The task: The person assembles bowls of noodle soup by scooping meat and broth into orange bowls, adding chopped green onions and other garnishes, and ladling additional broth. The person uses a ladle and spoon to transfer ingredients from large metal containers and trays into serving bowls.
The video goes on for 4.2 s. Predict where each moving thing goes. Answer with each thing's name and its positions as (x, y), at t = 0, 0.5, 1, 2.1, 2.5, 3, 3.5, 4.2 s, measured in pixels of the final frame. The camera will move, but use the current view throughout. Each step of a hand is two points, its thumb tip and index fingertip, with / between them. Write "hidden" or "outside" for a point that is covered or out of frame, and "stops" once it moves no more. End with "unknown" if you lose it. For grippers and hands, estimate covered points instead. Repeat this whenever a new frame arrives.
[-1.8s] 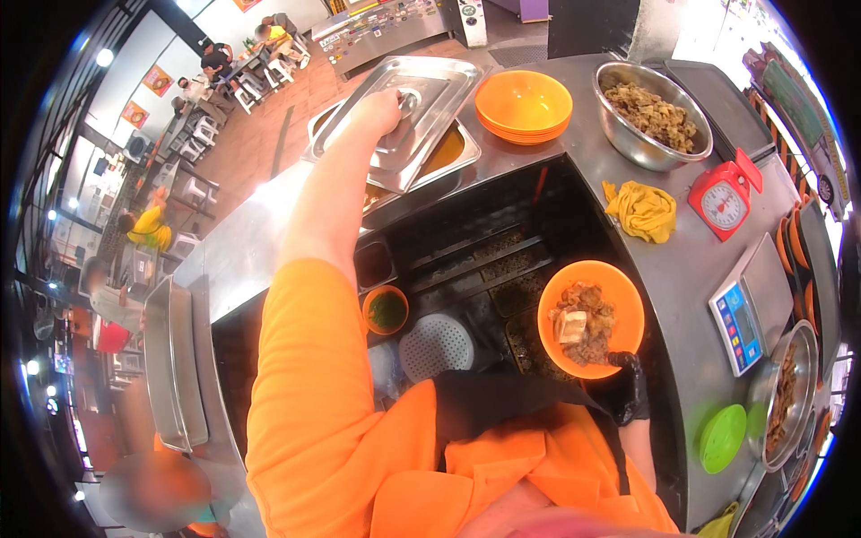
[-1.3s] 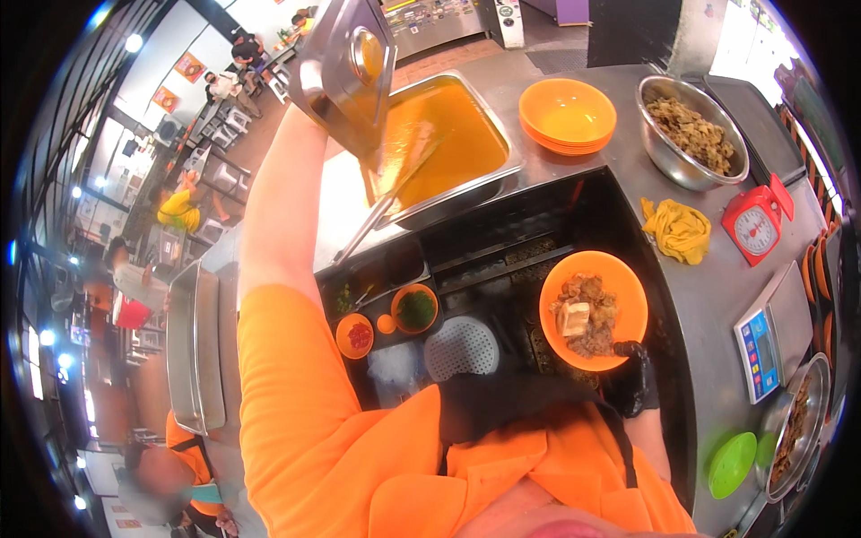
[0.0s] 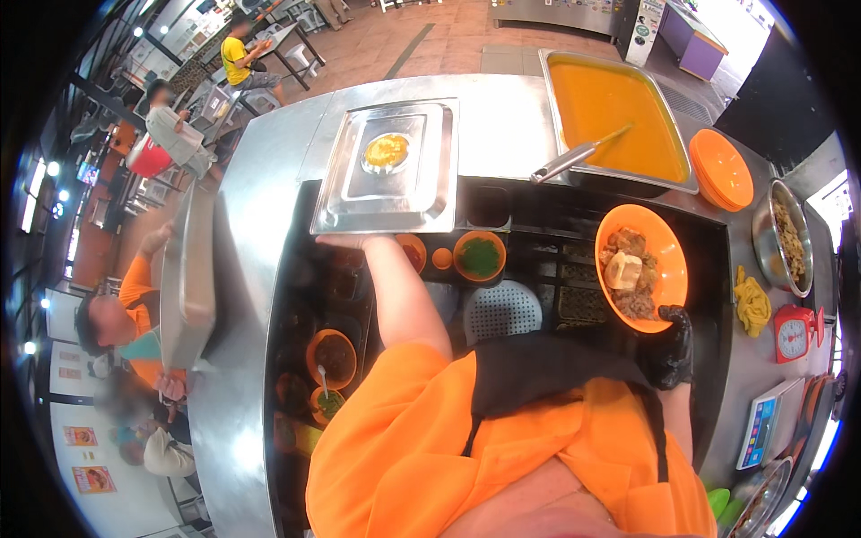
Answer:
steel pan lid: (387, 164) (404, 142) stops
orange bowl with meat and bone: (642, 268) (644, 267) (649, 271) (685, 270) (685, 255) (682, 252) (682, 249) (677, 246)
long metal ladle: (588, 149) (588, 149) (591, 120) (591, 86) (591, 74) (608, 132) (656, 172) (644, 194)
left hand: (315, 214)/(328, 176) (308, 178)/(323, 170) (521, 141)/(539, 119) (510, 31)/(511, 21) (524, 54)/(529, 48) (543, 114)/(533, 104) (561, 149)/(551, 115) (521, 185)/(524, 145)
right hand: (667, 313)/(650, 286) (674, 311)/(657, 283) (680, 311)/(664, 290) (712, 314)/(704, 297) (727, 295)/(708, 267) (723, 281)/(706, 256) (728, 278)/(708, 250) (724, 269)/(704, 242)

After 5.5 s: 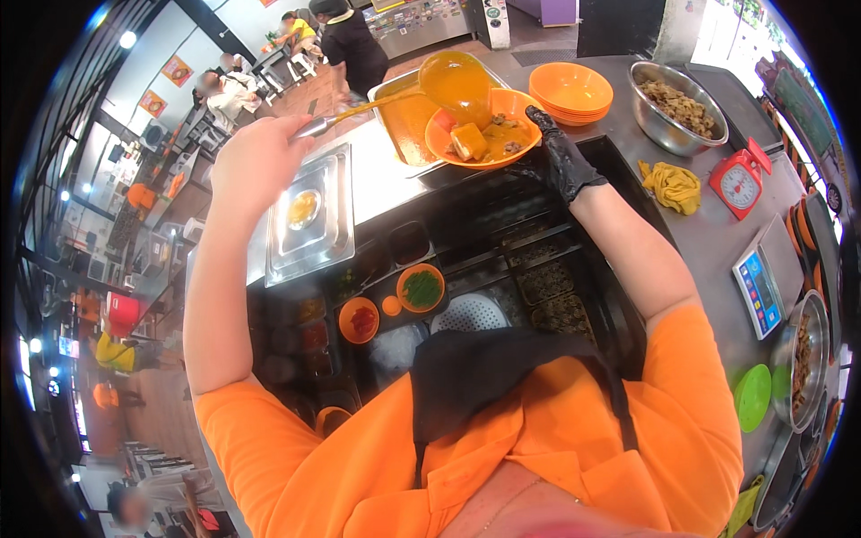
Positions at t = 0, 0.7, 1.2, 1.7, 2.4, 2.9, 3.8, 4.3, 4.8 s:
steel pan lid: (308, 213) (308, 213) (308, 213) (308, 213) (308, 213) (308, 213) (420, 84) (425, 107) (481, 88)
orange bowl with meat and bone: (484, 130) (482, 130) (485, 129) (480, 129) (491, 139) (499, 182) (564, 214) (556, 230) hidden
long metal ladle: (386, 100) (377, 101) (382, 114) (384, 102) (393, 122) (392, 177) stops
left hand: (302, 142)/(301, 119) (307, 145)/(304, 131) (327, 141)/(321, 136) (299, 154)/(295, 130) (350, 162)/(344, 148) (269, 277)/(273, 279) (368, 120)/(376, 112) (377, 145)/(392, 135) (453, 385)/(435, 374)
right hand: (529, 109)/(510, 113) (529, 107)/(509, 109) (536, 107)/(516, 111) (526, 104)/(503, 107) (541, 127)/(524, 121) (540, 172)/(528, 166) (615, 213)/(594, 205) (608, 220)/(590, 215) unknown

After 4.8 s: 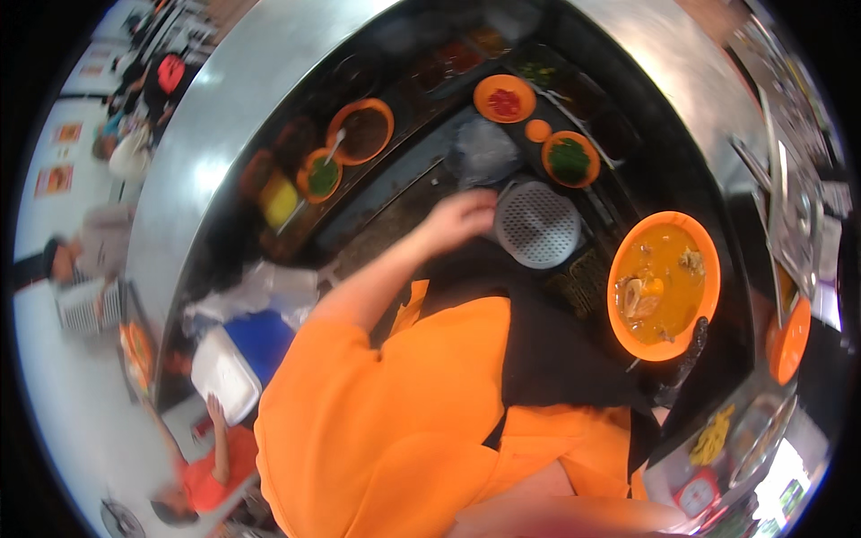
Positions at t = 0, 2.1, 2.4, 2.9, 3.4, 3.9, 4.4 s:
orange bowl with meat and bone: hidden (591, 242) (547, 189) (508, 175) (496, 199) (532, 223) (520, 226)
metal tongs: hidden hidden hidden (342, 120) (449, 191) (327, 210) (332, 192)
leafy green with white stalk: hidden (394, 99) (394, 99) (454, 129) (481, 215) (524, 238) (509, 241)
left hand: (490, 222)/(494, 199) (265, 135)/(269, 127) (234, 150)/(231, 139) (259, 212)/(263, 193) (365, 233)/(374, 193) (307, 228)/(308, 219) (267, 215)/(274, 200)

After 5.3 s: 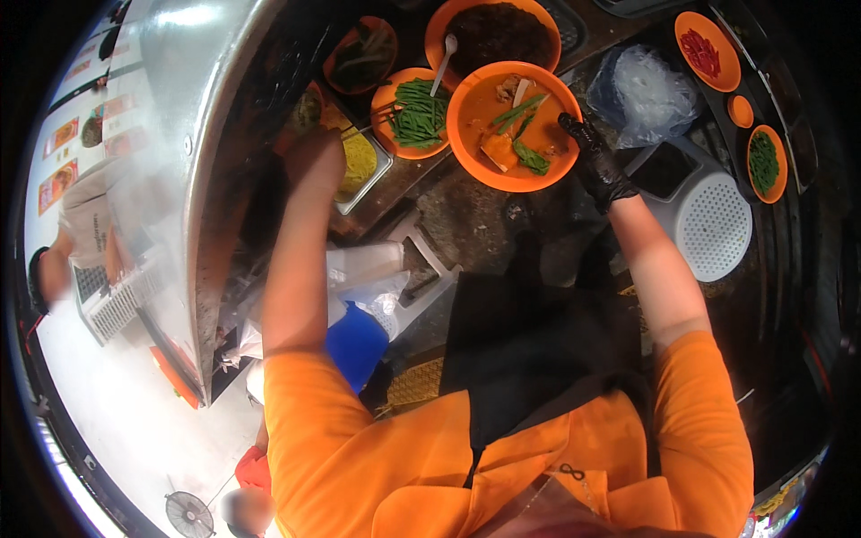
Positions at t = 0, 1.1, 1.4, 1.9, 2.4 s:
orange bowl with meat and bone: (513, 126) (504, 119) (504, 110) (558, 115) (570, 85)
metal tongs: (363, 125) (353, 126) (371, 95) hidden hidden
leafy green with white stalk: (522, 140) (511, 138) (506, 133) (551, 143) (557, 115)
small bunch of green beans: (519, 112) (510, 105) (514, 91) (569, 101) (582, 74)
curved green bean: hidden (396, 102) (488, 110) (542, 113) (552, 83)
left hand: (331, 144)/(334, 136) (312, 179)/(312, 161) (348, 120)/(342, 96) outside outside
right hand: (562, 115)/(548, 105) (553, 111)/(542, 105) (555, 100)/(540, 92) (609, 119)/(596, 105) (622, 93)/(608, 85)

